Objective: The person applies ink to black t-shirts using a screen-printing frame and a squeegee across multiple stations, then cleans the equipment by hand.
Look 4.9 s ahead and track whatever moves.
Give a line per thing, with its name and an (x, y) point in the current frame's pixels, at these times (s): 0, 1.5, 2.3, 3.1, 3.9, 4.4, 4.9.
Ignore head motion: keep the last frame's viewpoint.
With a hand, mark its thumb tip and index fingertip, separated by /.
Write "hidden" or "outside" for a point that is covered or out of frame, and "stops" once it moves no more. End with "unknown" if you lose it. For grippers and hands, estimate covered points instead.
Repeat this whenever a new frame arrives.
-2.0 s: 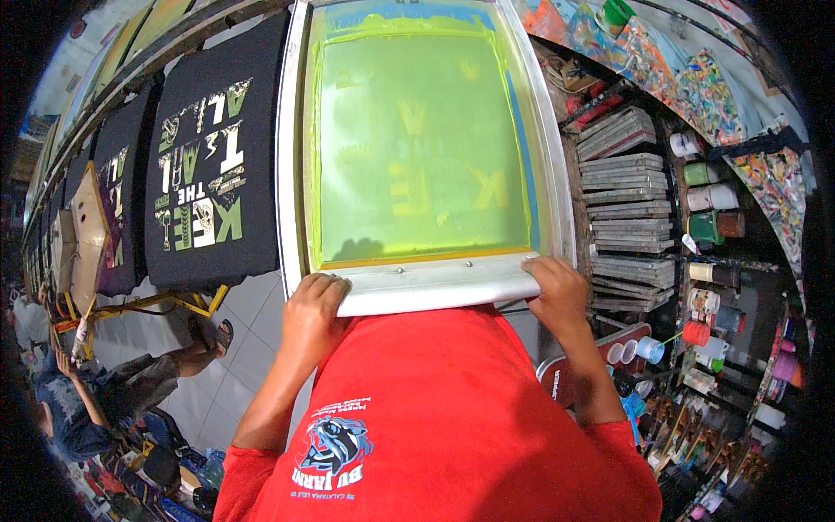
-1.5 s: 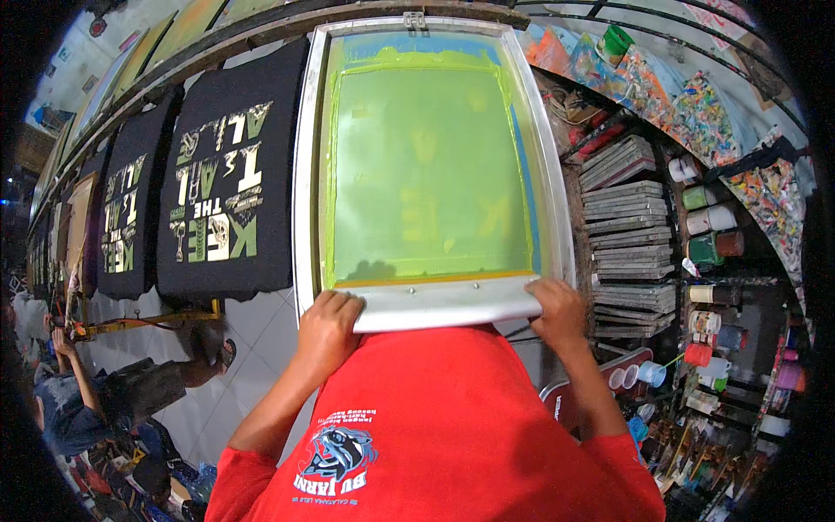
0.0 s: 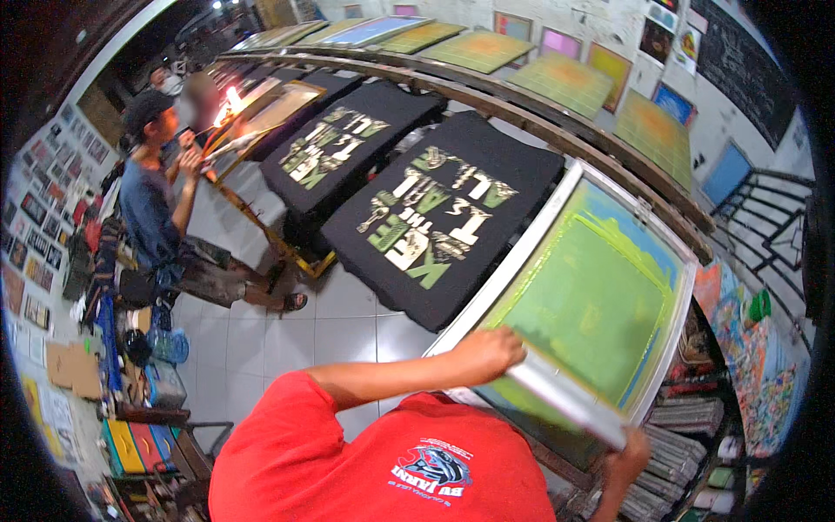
aluminum squeegee with yellow blade: (564, 394) (518, 416) (479, 422) (352, 433) (355, 366) (386, 327) (472, 379)
screen-printing frame with green mesh: (583, 304) (580, 333) (557, 318) (381, 315) (407, 257) (461, 238) (544, 283)
left hand: (502, 363)/(510, 354) (447, 346)/(434, 328) (369, 325)/(368, 328) (233, 399)/(242, 400) (255, 301)/(260, 312) (314, 240)/(316, 249) (391, 283)/(387, 285)
right hand: (617, 444)/(624, 430) (603, 459)/(610, 457) (601, 462)/(594, 459) (490, 413)/(492, 419) (480, 385)/(478, 392) (507, 392)/(501, 394) (587, 440)/(582, 438)

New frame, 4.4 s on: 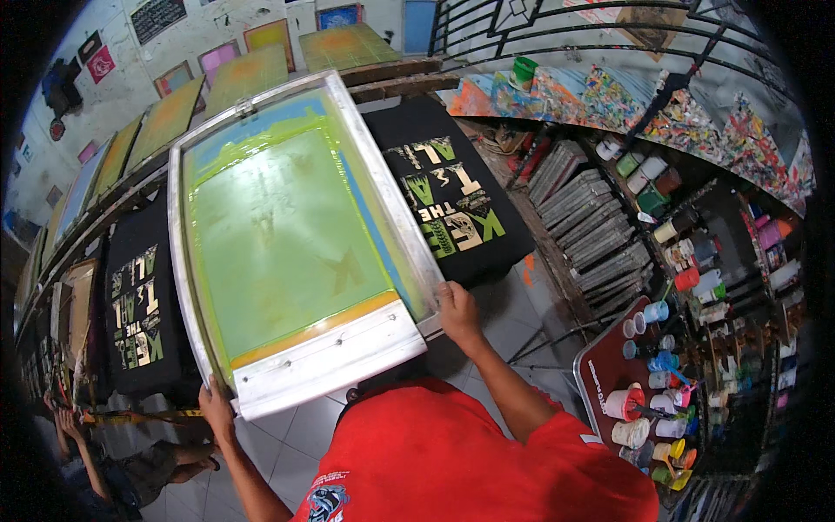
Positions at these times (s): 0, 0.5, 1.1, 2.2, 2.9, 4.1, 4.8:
aluminum squeegee with yellow blade: (327, 355) (416, 307) (472, 263) (476, 256) stops
screen-printing frame with green mesh: (295, 241) (380, 201) (431, 173) (436, 181) stops
left hand: (211, 374)/(219, 379) (290, 328)/(289, 334) (371, 280)/(365, 295) (361, 436)/(354, 443) outside outside unknown
right hand: (445, 284)/(443, 292) (525, 248)/(521, 253) (552, 221)/(549, 230) (552, 291)/(546, 294) (359, 389)/(371, 386) (275, 501)/(273, 492) unknown

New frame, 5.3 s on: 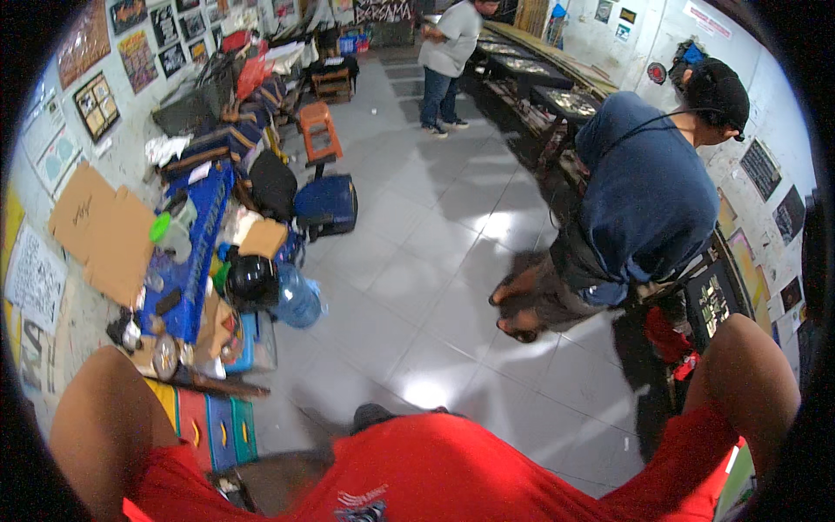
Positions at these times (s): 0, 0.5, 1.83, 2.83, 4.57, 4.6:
left hand: (140, 108)/(147, 94) (334, 9)/(338, 3) unknown
right hand: (649, 97)/(645, 84) (586, 128)/(599, 120) unknown

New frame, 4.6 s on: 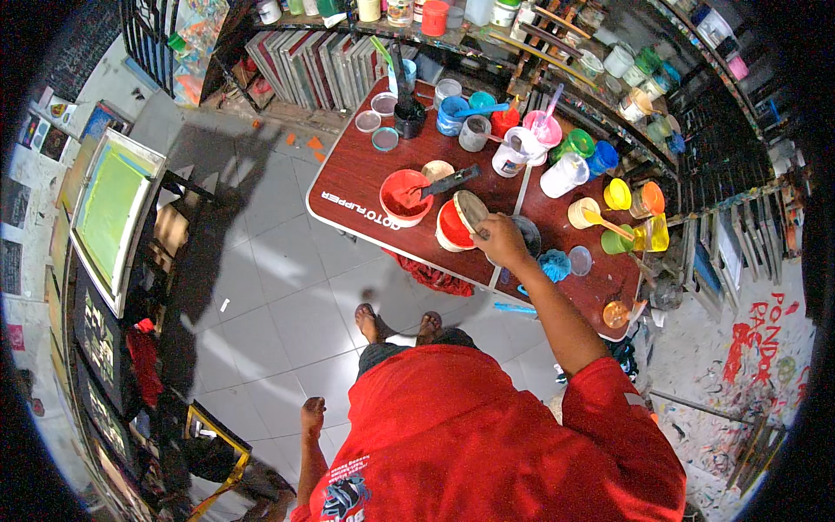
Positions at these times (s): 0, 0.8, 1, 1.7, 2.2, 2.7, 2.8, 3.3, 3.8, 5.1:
round ink tub lid: (472, 215) (530, 188) (593, 203) (576, 239) (556, 221) stops
blue rag: (552, 268) (552, 268) (552, 268) (552, 268) (552, 268) (549, 268) (546, 267) (546, 282) (645, 290) (565, 289)
left hand: (322, 398)/(323, 400) (320, 398)/(322, 401) (315, 396)/(316, 398) (308, 386)/(304, 387) (312, 412)/(311, 415) (312, 390)/(311, 391) (309, 391)/(307, 391) (314, 386)/(311, 386) (317, 380)/(313, 381) (305, 396)/(301, 394)
right hand: (475, 237)/(481, 231) (538, 206)/(540, 202) (599, 224)/(595, 220) (573, 254)/(571, 258) (553, 243)/(555, 247) (534, 284)/(549, 271) (531, 283)/(545, 270) (537, 289)/(546, 282) (636, 301)/(642, 294) (542, 299)/(557, 290)

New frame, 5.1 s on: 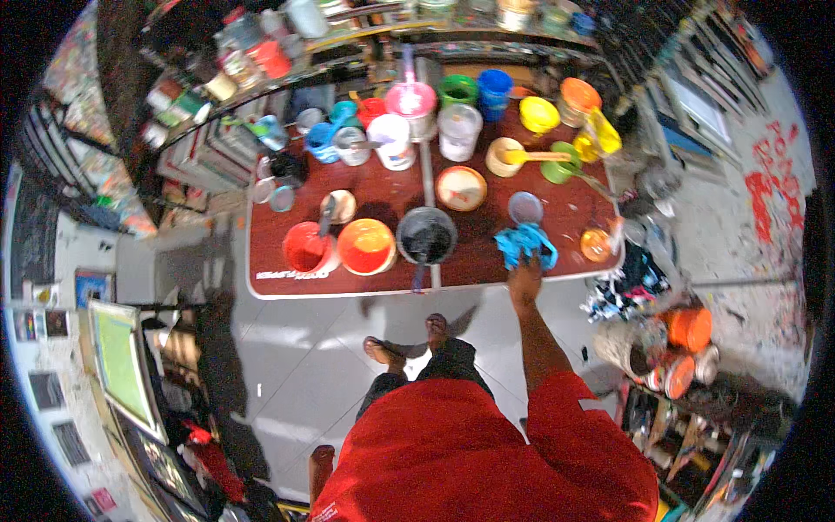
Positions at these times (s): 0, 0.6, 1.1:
blue rag: (524, 244) (537, 232) hidden
left hand: (335, 449)/(334, 448) (364, 440)/(365, 440) (366, 470)/(365, 469)
right hand: (510, 264)/(522, 247) (520, 268)/(523, 259) (388, 338)/(394, 338)

